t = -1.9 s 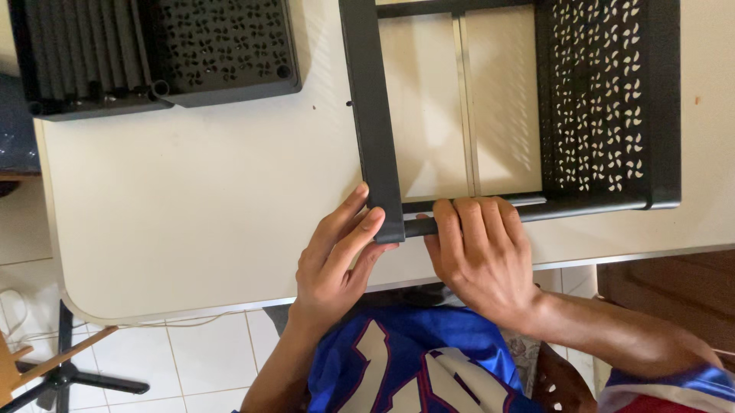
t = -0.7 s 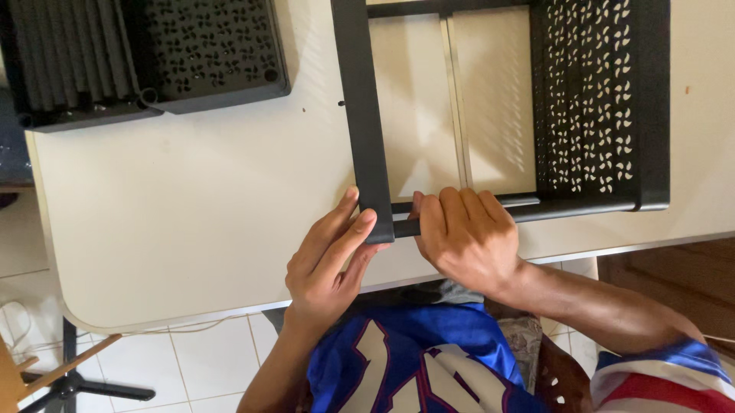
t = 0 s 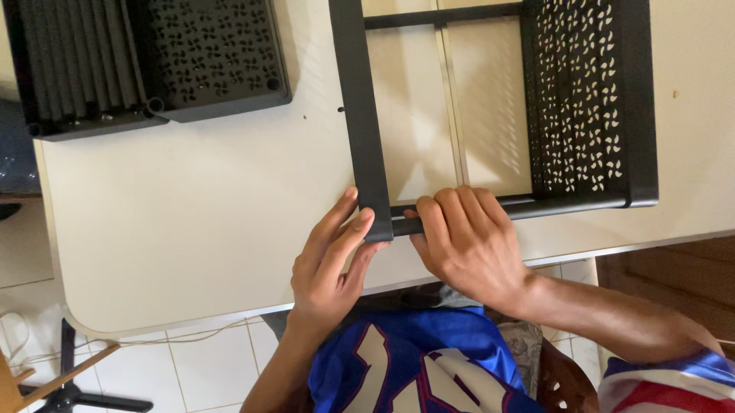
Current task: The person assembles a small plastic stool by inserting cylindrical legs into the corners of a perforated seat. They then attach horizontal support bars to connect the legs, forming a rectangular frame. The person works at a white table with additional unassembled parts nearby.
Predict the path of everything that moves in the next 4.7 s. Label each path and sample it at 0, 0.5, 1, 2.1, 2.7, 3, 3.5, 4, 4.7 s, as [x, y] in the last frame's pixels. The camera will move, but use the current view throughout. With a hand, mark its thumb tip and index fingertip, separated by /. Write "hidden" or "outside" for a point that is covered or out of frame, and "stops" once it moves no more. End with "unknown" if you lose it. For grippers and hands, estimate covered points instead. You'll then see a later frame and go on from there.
black plastic stool frame with perforated panels and rods: [494, 98] [493, 99] [500, 91] [447, 82] [458, 82] stops
left hand: [380, 236]/[369, 210] [380, 240]/[367, 212] [400, 238]/[405, 215] [520, 234]/[503, 212] [540, 225]/[515, 198] [547, 229]/[513, 205] [544, 233]/[514, 219] [564, 227]/[539, 201] [568, 231]/[557, 197]
right hand: [418, 217]/[431, 215] [418, 199]/[446, 228] [448, 231]/[459, 195] [563, 228]/[624, 193] [563, 226]/[625, 192] [565, 227]/[625, 191] [559, 227]/[621, 190] [559, 226]/[620, 190] [556, 225]/[613, 191]

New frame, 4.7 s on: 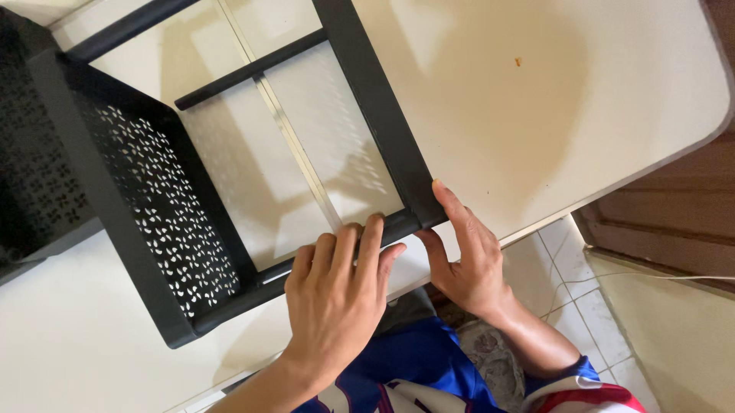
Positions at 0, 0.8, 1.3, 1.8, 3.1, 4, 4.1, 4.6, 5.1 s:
black plastic stool frame with perforated panels and rods: [243, 140] [237, 141] [240, 135] [265, 139] [267, 148] [246, 138] [246, 138] [277, 136] [210, 95]
left hand: [395, 244]/[371, 216] [391, 250]/[360, 253] [387, 251]/[362, 216] [284, 293]/[250, 277] [240, 293]/[215, 281] [190, 232]/[128, 200] [179, 211]/[101, 176] [166, 180]/[109, 150] [109, 185]/[16, 160]
right hand: [420, 228]/[442, 188] [421, 230]/[444, 195] [425, 223]/[448, 178] [330, 262]/[321, 240] [272, 285]/[275, 267] [336, 166]/[329, 134] [356, 124]/[360, 85] [389, 74]/[405, 20] [378, 43]/outside

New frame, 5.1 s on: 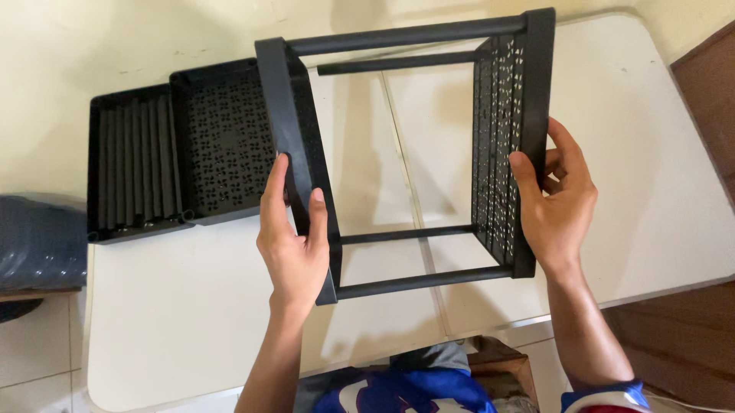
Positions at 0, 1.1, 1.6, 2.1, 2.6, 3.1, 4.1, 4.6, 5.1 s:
black plastic stool frame with perforated panels and rods: [408, 158] [370, 186] [365, 195] [359, 218] [345, 231] [330, 224] [328, 217] [329, 220] [337, 222]
left hand: [316, 193]/[282, 161] [278, 289]/[218, 284] [279, 304]/[219, 310] [270, 308]/[206, 317] [255, 320]/[205, 304] [268, 313]/[215, 300] [269, 321]/[225, 310] [268, 314]/[224, 305] [267, 321]/[218, 311]
right hand: [517, 158]/[544, 123] [483, 239]/[520, 234] [477, 243]/[513, 237] [482, 257]/[570, 243] [332, 296]/[323, 278] [274, 305]/[258, 290] [272, 317]/[272, 286] [280, 315]/[273, 285] [297, 271]/[336, 295]

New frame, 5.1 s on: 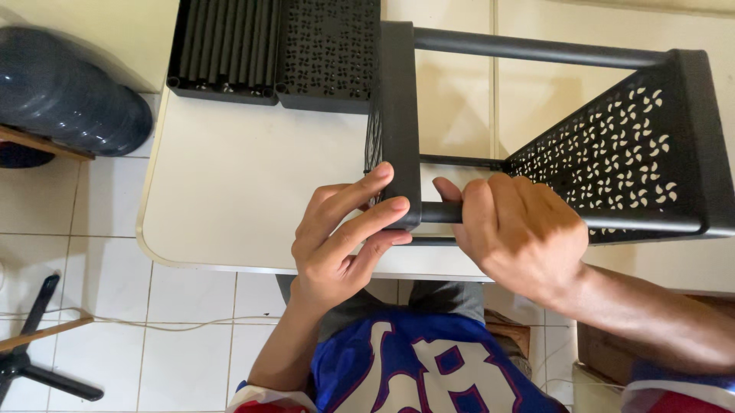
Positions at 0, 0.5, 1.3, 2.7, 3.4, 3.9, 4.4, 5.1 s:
black plastic stool frame with perforated panels and rods: [542, 140] [540, 139] [544, 139] [551, 138] [514, 142] [530, 138] [546, 136] [547, 135]
left hand: [413, 229]/[401, 199] [411, 229]/[399, 203] [410, 232]/[398, 206] [405, 225]/[399, 195] [597, 222]/[605, 188] [632, 223]/[584, 198] [680, 225]/[662, 192] [651, 223]/[627, 200]
right hand: [447, 190]/[489, 219] [454, 226]/[479, 209] [443, 209]/[471, 218] [455, 211]/[472, 197] [610, 217]/[714, 175] [593, 216]/[699, 186] [591, 212]/[694, 183] [604, 211]/[703, 177]

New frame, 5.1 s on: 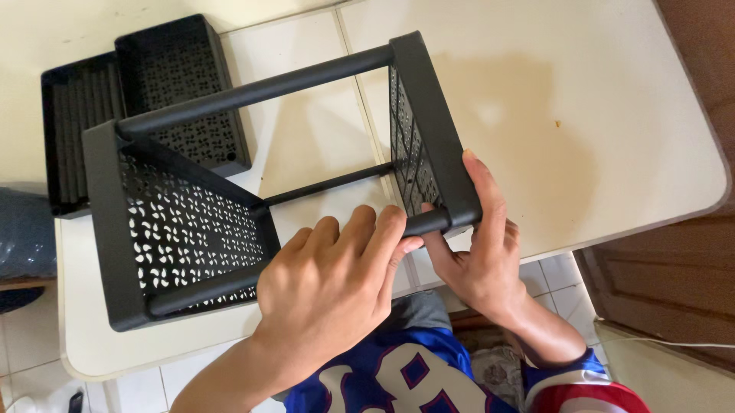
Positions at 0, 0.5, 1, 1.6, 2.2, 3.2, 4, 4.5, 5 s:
black plastic stool frame with perforated panels and rods: [287, 181] [291, 187] [288, 186] [280, 183] [283, 182] [254, 198] [224, 200] [208, 208] [225, 204]
left hand: [411, 239]/[382, 221] [424, 234]/[387, 205] [420, 236]/[382, 226] [411, 230]/[375, 205] [403, 239]/[374, 232] [201, 327]/[145, 291] [177, 312]/[132, 301] [173, 310]/[130, 301] [183, 313]/[139, 305]
right hand: [427, 214]/[478, 163] [428, 214]/[476, 164] [429, 217]/[477, 166] [422, 208]/[466, 163] [423, 214]/[472, 171] [262, 291]/[235, 268] [208, 296]/[219, 274] [183, 319]/[182, 274] [199, 299]/[218, 273]

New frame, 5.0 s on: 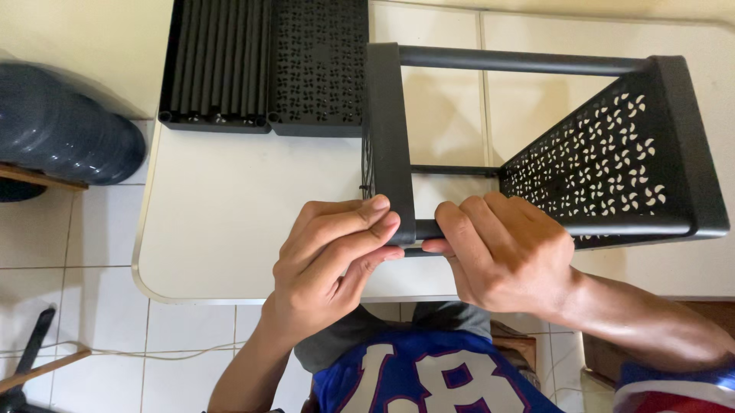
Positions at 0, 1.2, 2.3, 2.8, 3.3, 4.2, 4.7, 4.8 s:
black plastic stool frame with perforated panels and rods: [534, 149] [534, 148] [518, 150] [534, 145] [549, 148] [542, 150] stops
left hand: [401, 245]/[393, 222] [402, 244]/[392, 220] [602, 252]/[618, 199] [637, 230]/[597, 214] [649, 234]/[640, 197] [657, 226]/[641, 218] [575, 244]/[587, 204] [540, 245]/[542, 202]
right hand: [426, 234]/[451, 215] [431, 235]/[457, 226] [631, 232]/[709, 182] [624, 232]/[690, 190] [618, 228]/[691, 188] [623, 226]/[690, 190] [592, 232]/[626, 199] [565, 238]/[591, 206]

